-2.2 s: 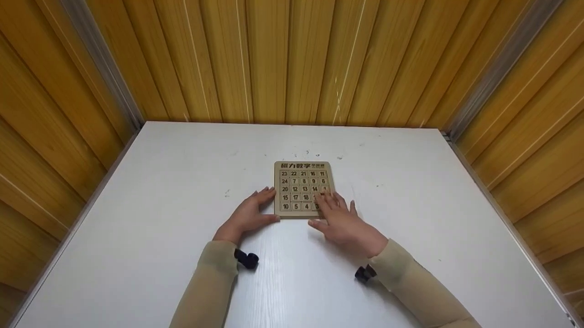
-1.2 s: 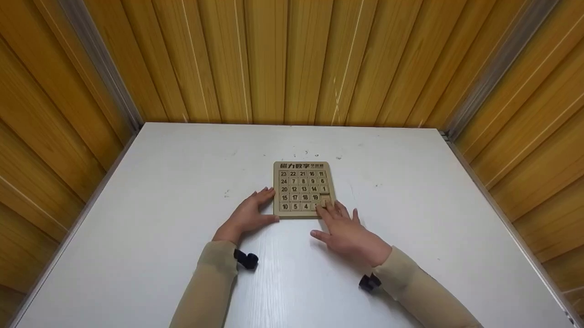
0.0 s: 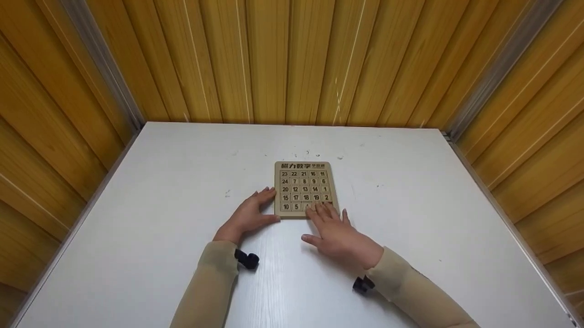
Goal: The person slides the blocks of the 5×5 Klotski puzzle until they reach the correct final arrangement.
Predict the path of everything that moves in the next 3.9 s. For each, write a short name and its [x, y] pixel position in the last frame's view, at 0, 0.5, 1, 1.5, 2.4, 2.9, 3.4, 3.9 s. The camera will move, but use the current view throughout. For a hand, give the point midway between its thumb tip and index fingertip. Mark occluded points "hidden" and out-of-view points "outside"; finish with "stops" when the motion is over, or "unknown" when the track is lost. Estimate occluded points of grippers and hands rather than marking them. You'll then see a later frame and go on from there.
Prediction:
right hand: [309, 224] [313, 224] [322, 223] unknown

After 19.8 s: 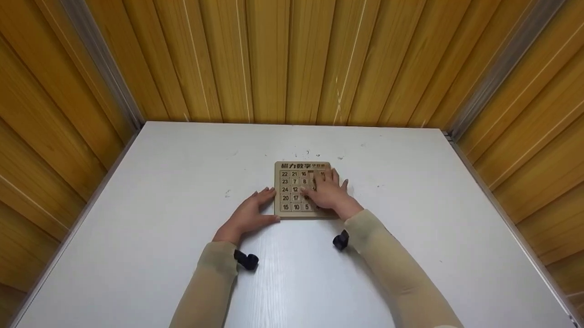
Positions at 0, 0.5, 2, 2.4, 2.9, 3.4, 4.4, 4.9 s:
right hand: [313, 181] [323, 182] [323, 189] unknown

